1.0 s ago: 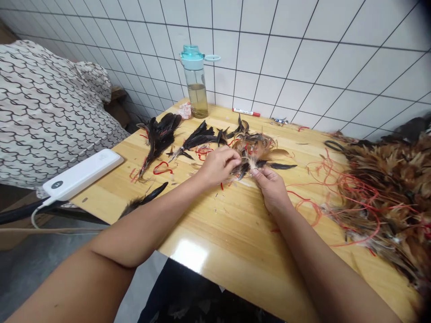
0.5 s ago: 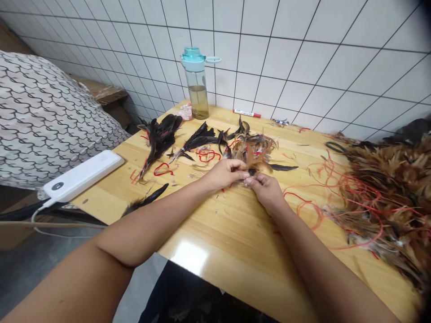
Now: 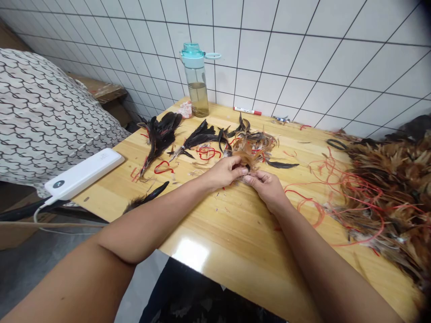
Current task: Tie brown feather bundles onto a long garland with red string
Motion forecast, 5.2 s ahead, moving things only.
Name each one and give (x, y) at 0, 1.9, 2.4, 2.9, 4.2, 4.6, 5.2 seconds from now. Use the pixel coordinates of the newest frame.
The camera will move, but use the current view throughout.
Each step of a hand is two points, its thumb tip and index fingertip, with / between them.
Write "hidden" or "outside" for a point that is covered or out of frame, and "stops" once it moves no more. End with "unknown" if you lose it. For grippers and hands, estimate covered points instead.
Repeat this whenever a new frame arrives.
small brown feather bundle: (246, 163) hidden hidden (255, 155) (262, 154) stops
left hand: (249, 171)/(250, 171) (227, 158)/(235, 155) (232, 154)/(231, 157) (250, 165)/(242, 165) (227, 168)/(226, 169) (230, 160)/(229, 161) (234, 165)/(227, 170)

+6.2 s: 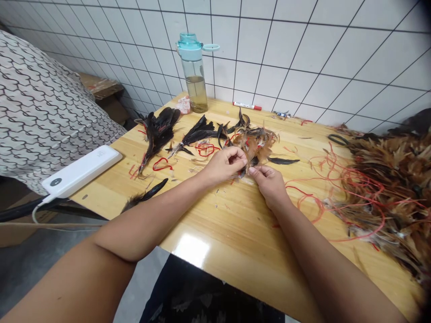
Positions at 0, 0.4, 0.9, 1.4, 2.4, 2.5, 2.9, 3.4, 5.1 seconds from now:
small brown feather bundle: (253, 153) (254, 155) (253, 155) (255, 160) (269, 152) (269, 150) (276, 149) (276, 152) (260, 150)
left hand: (249, 162)/(244, 164) (250, 164)/(246, 167) (254, 167)/(247, 168) (253, 173)/(245, 173) (246, 159)/(246, 158) (241, 158)/(243, 157) (246, 165)/(240, 164) (257, 171)/(254, 173) (249, 160)/(243, 159)
right hand: (247, 167)/(249, 174) (245, 170)/(248, 175) (246, 170)/(248, 175) (243, 176)/(245, 179) (255, 165)/(257, 169) (257, 164)/(258, 168) (261, 162)/(263, 165) (260, 162)/(261, 168) (255, 164)/(251, 168)

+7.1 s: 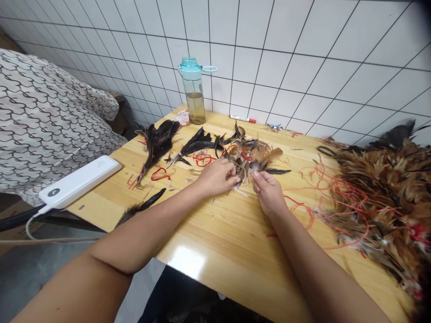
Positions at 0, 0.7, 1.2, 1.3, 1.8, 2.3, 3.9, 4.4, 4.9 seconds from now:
small brown feather bundle: (263, 160) (261, 162) (254, 162) (253, 163) (251, 165) (246, 167) hidden (249, 165) (247, 165)
left hand: (238, 178)/(233, 177) (242, 175)/(240, 178) (247, 173)/(243, 173) (247, 174)/(242, 173) (245, 177)/(243, 177) (249, 180)/(244, 175) (237, 176)/(232, 177) (247, 174)/(238, 176) (249, 177)/(241, 175)
right hand: (253, 171)/(255, 177) (251, 172)/(253, 177) (248, 174)/(247, 180) (247, 175)/(247, 181) (244, 178)/(246, 184) (241, 182)/(244, 188) unknown

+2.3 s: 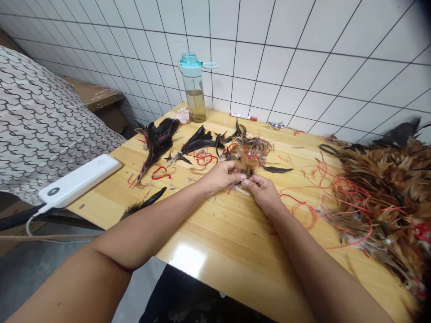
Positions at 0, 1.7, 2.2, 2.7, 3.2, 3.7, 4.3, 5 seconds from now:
small brown feather bundle: (247, 165) hidden (251, 163) (248, 164) (244, 167) (245, 166) (259, 164) (266, 158)
left hand: (250, 178)/(245, 174) (238, 175)/(233, 175) (249, 173)/(240, 175) (250, 176)/(243, 174) (251, 181)/(251, 175) (248, 175)/(245, 172) (252, 184)/(247, 187) (233, 168)/(241, 163)

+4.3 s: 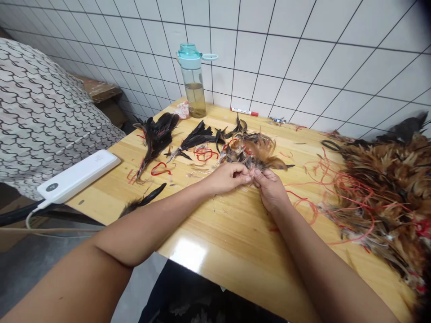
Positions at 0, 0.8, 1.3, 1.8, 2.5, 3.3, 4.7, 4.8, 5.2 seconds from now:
small brown feather bundle: (261, 160) (268, 154) (259, 158) (252, 161) (260, 155) stops
left hand: (253, 180)/(248, 183) (234, 164)/(242, 159) (241, 166)/(241, 168) (246, 171)/(245, 173) (241, 181)/(234, 177) (241, 165)/(238, 166) (228, 165)/(229, 165) (230, 167)/(229, 166) (228, 164)/(232, 162)

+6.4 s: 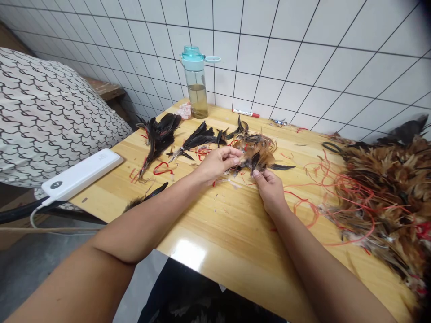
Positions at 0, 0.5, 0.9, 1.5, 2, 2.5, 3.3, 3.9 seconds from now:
small brown feather bundle: (259, 158) (255, 162) (259, 166) (253, 163) (246, 163) (244, 164) (262, 154) (262, 155)
tangled piece of red string: (203, 153) (203, 153) (203, 153) (203, 153) (203, 153) (203, 153) (213, 156) (215, 148)
left hand: (243, 161)/(242, 157) (248, 174)/(244, 170) (251, 173)/(247, 166) (255, 177)/(247, 179) (255, 180)/(252, 175) (254, 179)/(252, 174) (211, 158)/(207, 158) (219, 136)/(214, 139)
right hand: (253, 170)/(251, 174) (247, 175)/(250, 182) (245, 176)/(246, 175) (245, 179)/(246, 185) (244, 181)/(244, 185) (242, 181)/(246, 187) (257, 166)/(257, 176) (258, 167)/(263, 175)

